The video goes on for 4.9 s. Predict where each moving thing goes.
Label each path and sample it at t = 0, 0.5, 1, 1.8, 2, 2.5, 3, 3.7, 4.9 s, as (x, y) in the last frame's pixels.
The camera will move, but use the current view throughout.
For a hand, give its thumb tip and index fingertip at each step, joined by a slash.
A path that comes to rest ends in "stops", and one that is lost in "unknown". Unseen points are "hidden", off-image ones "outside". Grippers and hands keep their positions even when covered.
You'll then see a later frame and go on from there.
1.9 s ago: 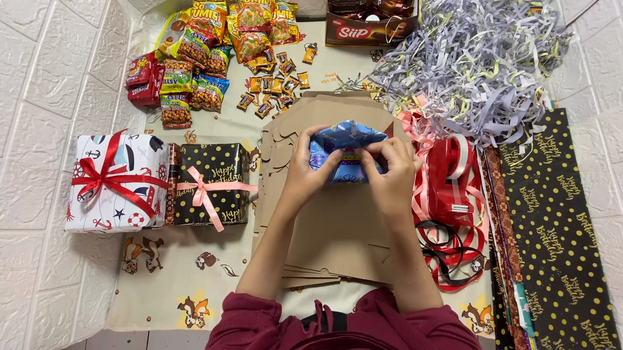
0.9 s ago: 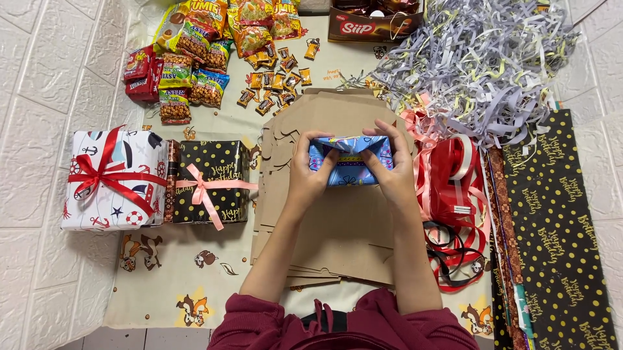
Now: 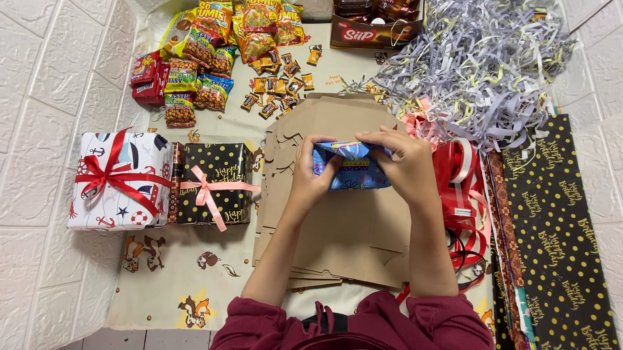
box wrapped in blue patterned paper: (352, 166) (353, 164) (355, 163) (375, 184) (374, 184) (367, 178) (367, 177) (366, 175) (371, 173)
left hand: (341, 157)/(331, 141) (343, 156)/(333, 139) (345, 157)/(336, 140) (369, 178)/(356, 166) (368, 178)/(354, 167) (357, 169)/(345, 155) (355, 172)/(343, 158) (354, 170)/(343, 150) (375, 164)/(371, 154)
right hand: (370, 151)/(357, 139) (364, 153)/(351, 139) (369, 145)/(355, 124) (396, 167)/(394, 158) (393, 168)/(390, 163) (385, 166)/(378, 148) (374, 155)/(372, 148) (374, 148)/(375, 143) (379, 159)/(375, 141)

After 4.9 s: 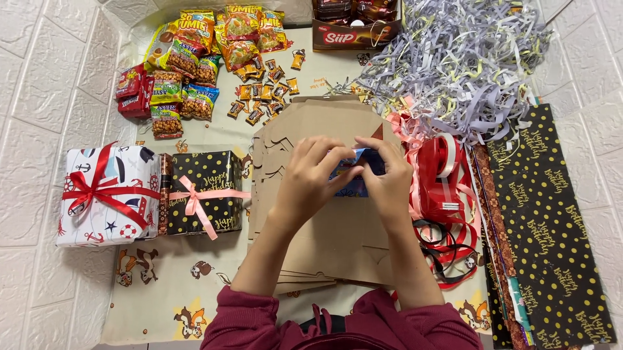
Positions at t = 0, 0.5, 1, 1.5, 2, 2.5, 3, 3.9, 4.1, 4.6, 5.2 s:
left hand: (357, 164)/(351, 155) (351, 165)/(353, 166) (355, 171)/(335, 134) (344, 164)/(333, 144) (341, 165)/(335, 152) (335, 170)/(331, 161) (334, 173)/(330, 167) (337, 173)/(328, 163) (335, 173)/(331, 171) stops
right hand: (362, 159)/(356, 141) (366, 160)/(358, 158) (363, 150)/(364, 151) (370, 153)/(362, 141) (375, 147)/(364, 153) (380, 146)/(365, 159) (383, 146)/(366, 160) (381, 149)/(365, 161) (380, 152)/(364, 160) (349, 199)/(356, 169) (331, 186)/(334, 175)

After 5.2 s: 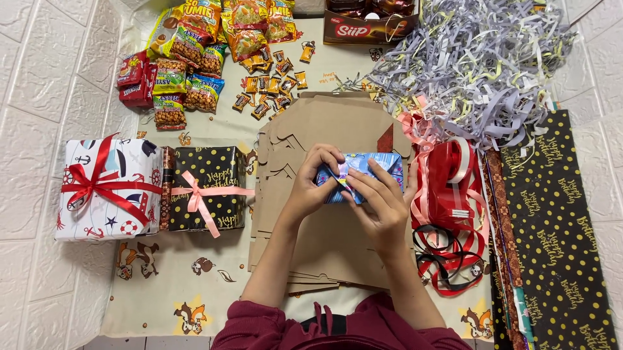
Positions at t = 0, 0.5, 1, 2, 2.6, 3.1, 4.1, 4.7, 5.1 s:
left hand: (341, 177)/(337, 174) (341, 174)/(333, 165) (341, 177)/(333, 165) (339, 175)/(339, 157) (338, 177)/(338, 162) (337, 176)/(337, 162) (338, 177)/(338, 163) (338, 178)/(338, 164) (339, 178)/(340, 179)
right hand: (341, 190)/(345, 179) (352, 183)/(344, 183) (347, 182)/(347, 181) (390, 153)/(379, 155) (394, 164)/(378, 159) (370, 205)/(369, 169) (352, 191)/(346, 189) (352, 200)/(347, 192) (363, 197)/(354, 191)

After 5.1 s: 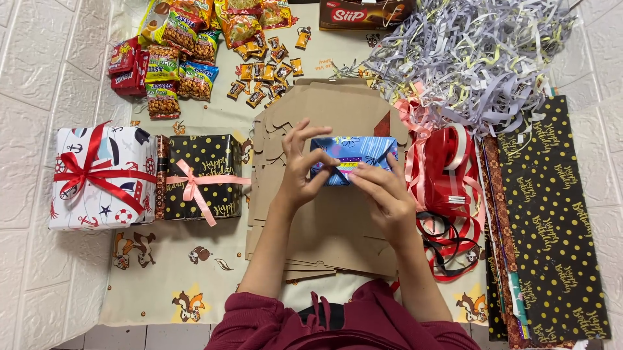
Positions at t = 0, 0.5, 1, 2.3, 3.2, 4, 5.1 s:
box wrapped in blue patterned paper: (352, 160) (354, 160) (353, 158) (354, 157) (349, 142) stops
left hand: (334, 164)/(335, 165) (340, 167)/(347, 173) (355, 180)/(353, 184) (358, 189)/(357, 188) (346, 169)/(338, 153) (346, 167)/(350, 155) (346, 169)/(349, 159)
right hand: (358, 182)/(349, 176) (366, 176)/(357, 172) (372, 169)/(369, 165) (376, 174)/(353, 160) (367, 166)/(344, 164) (443, 166)/(439, 147) (461, 192)/(459, 195)

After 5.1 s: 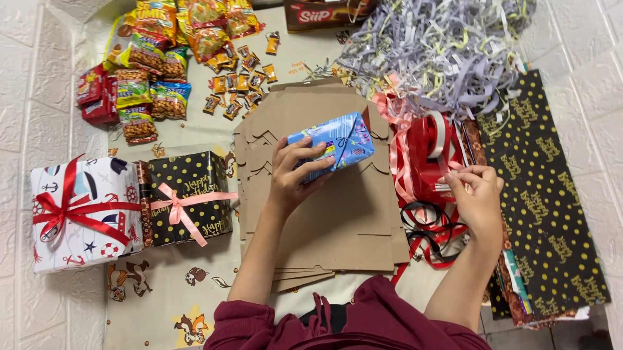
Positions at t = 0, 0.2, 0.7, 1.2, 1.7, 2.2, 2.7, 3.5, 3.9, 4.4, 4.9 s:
box wrapped in blue patterned paper: (331, 147) (333, 148) (337, 152) (337, 152) (339, 153) (337, 155) (337, 155) (338, 153) (340, 159) (344, 180) (339, 175)
piece of clear tape: (444, 170) (443, 193) (444, 199) (444, 202) (362, 183) (340, 180) (337, 180) (338, 172) hidden hidden hidden
left hand: (331, 171)/(333, 161) (335, 172)/(336, 163) (337, 175)/(339, 165) (337, 176)/(336, 172) (336, 179)/(339, 175) (337, 181)/(334, 175) (337, 180)/(333, 175) (333, 184)/(333, 173) (334, 192)/(334, 180) (344, 259)/(350, 243) (304, 227)/(314, 221)
right hand: (449, 178)/(448, 181) (447, 192)/(447, 197) (446, 198)/(446, 202) (456, 200)/(474, 158) (363, 181)/(366, 177) (340, 174)/(342, 171) (338, 171)/(349, 144) (343, 173)/(336, 170) (389, 179)/(402, 139) (420, 180)/(393, 158) (364, 197)/(384, 161)

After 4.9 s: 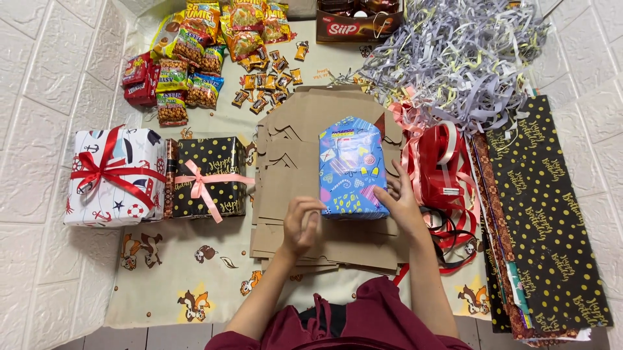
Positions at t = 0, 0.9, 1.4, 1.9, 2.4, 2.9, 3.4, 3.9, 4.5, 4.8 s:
box wrapped in blue patterned paper: (351, 170) (328, 146) (345, 151) (348, 157) (348, 169) (349, 164) (365, 148) (375, 152) (359, 138) (357, 134)
left hand: (314, 214)/(324, 208) (346, 182)/(289, 142) (337, 186)/(310, 116) (330, 178)/(308, 122) (323, 181)/(308, 134) (326, 178)/(312, 130) (347, 174)/(323, 137) (363, 176)/(338, 142) (339, 171)/(312, 124) (336, 167)/(307, 121)
right hand: (373, 191)/(394, 161) (326, 215)/(351, 182) (365, 164)/(380, 132) (367, 192)/(358, 183) (365, 176)/(344, 177) (388, 156)/(384, 161) (396, 171)/(394, 149) (354, 174)/(365, 161) (379, 177)/(408, 126) (363, 173)/(397, 124)

